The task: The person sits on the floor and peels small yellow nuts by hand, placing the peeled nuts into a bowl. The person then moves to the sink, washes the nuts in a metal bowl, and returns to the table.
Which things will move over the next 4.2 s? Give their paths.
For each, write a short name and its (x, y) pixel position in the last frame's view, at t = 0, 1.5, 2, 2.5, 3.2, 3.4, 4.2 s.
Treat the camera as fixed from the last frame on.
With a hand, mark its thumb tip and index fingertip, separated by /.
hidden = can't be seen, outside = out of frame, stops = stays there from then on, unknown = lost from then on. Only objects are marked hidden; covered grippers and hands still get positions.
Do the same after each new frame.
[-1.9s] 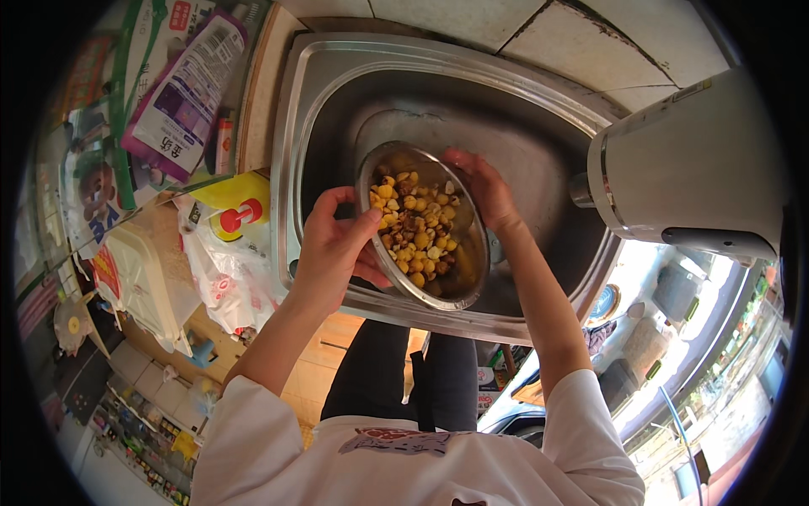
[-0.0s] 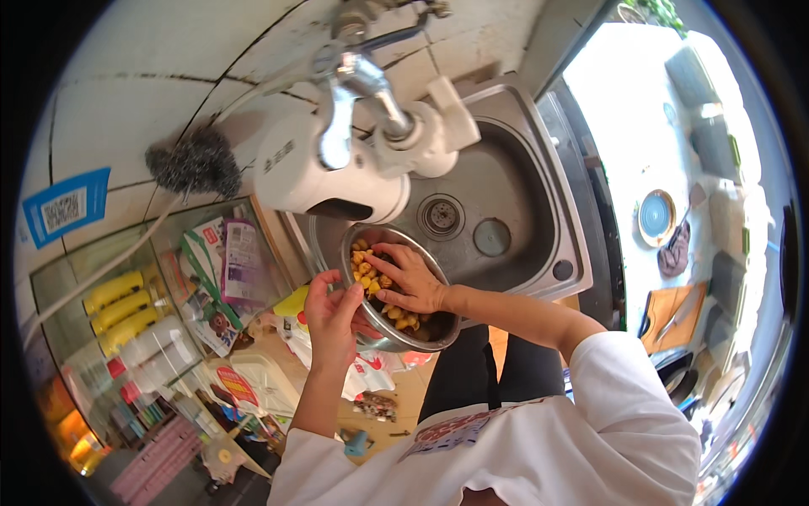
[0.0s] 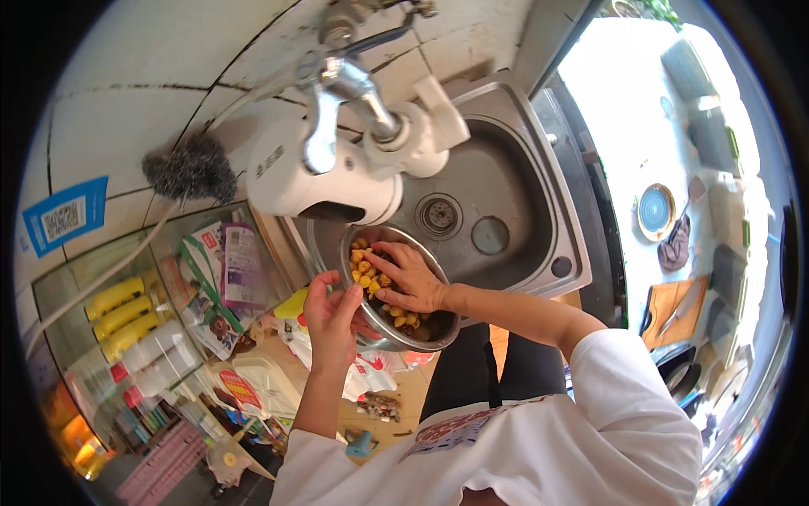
metal bowl of yellow nuts: (399, 288) (419, 275) (419, 274) (418, 278) (393, 354) (370, 383) (297, 445)
handful of yellow nuts: hidden hidden hidden hidden hidden (357, 341) outside
left hand: (354, 286)/(344, 276) (385, 271)/(371, 259) (387, 273)/(373, 260) (388, 275)/(371, 262) (317, 392)/(312, 361) (305, 410)/(297, 388) (233, 470)/(219, 423)

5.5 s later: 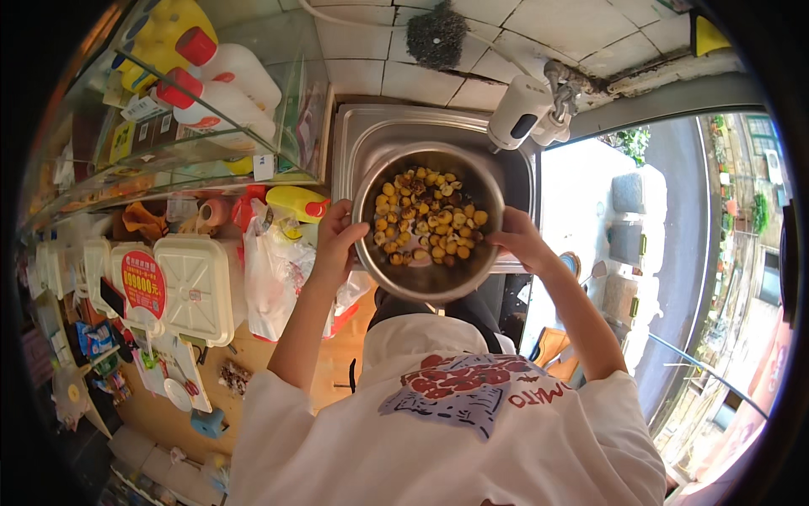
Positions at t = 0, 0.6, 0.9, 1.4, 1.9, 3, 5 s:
metal bowl of yellow nuts: (429, 221) (430, 199) (430, 199) (430, 199) (430, 199) hidden hidden
left hand: (364, 225)/(361, 207) (420, 271)/(420, 258) (492, 252)/(483, 238) (485, 280)/(480, 261) (419, 405)/(398, 402) (412, 474)/(413, 470) (225, 494)/(227, 495)
right hand: (490, 237)/(483, 220) (464, 212)/(466, 205) (487, 202)/(495, 201) (491, 218)/(485, 199) (445, 306)/(444, 294) (293, 466)/(284, 458) (190, 454)/(191, 453)

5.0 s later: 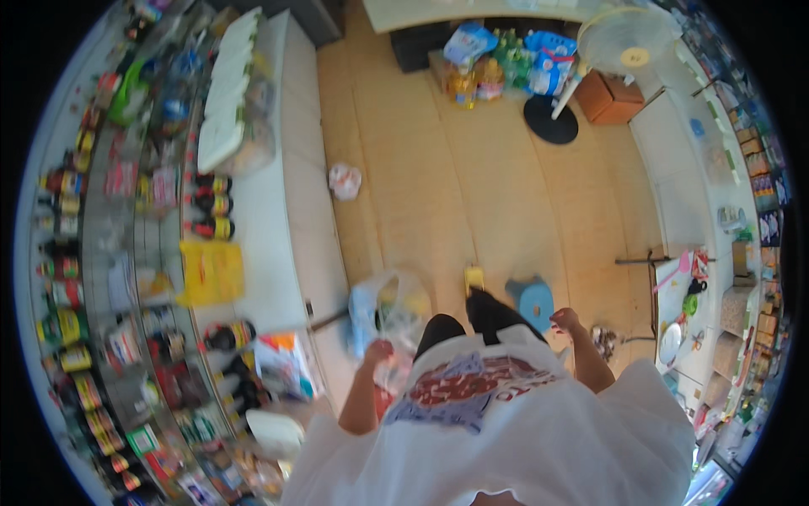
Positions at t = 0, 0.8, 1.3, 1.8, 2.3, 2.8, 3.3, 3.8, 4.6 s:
left hand: (391, 347)/(389, 350) (341, 177)/(343, 183) (311, 103)/(313, 106) (295, 47)/(297, 50) outside/(319, 0) outside outside outside outside
right hand: (549, 317)/(552, 320) (418, 108)/(429, 111) (372, 51)/(381, 52) (332, 24)/(337, 25) outside outside outside outside outside

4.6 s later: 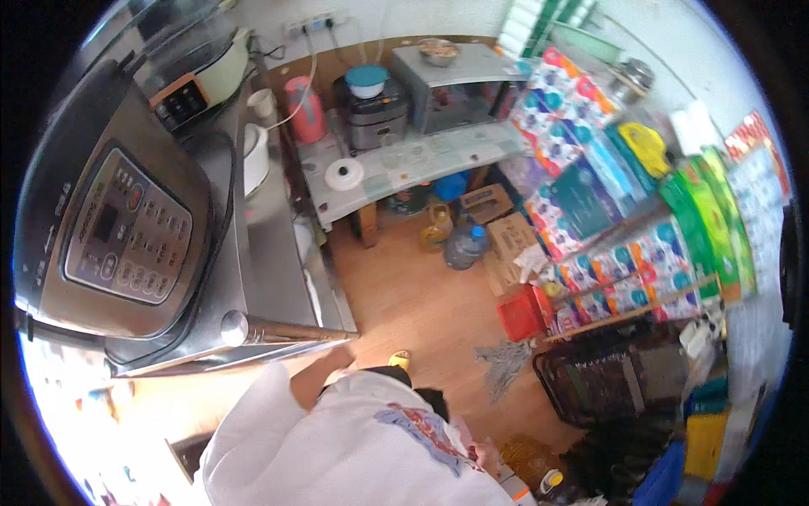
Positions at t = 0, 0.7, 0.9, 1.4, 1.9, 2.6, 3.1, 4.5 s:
left hand: (348, 364)/(344, 365) (349, 260)/(339, 260) (298, 232)/(279, 234) (267, 197)/(251, 209) (263, 206)/(238, 212) (259, 200)/(229, 210) (257, 202)/(232, 211) (261, 196)/(230, 212)
right hand: (477, 428)/(476, 431) (505, 236)/(507, 240) (421, 170)/(424, 174) (270, 137)/(268, 140) (255, 140)/(252, 143) stops

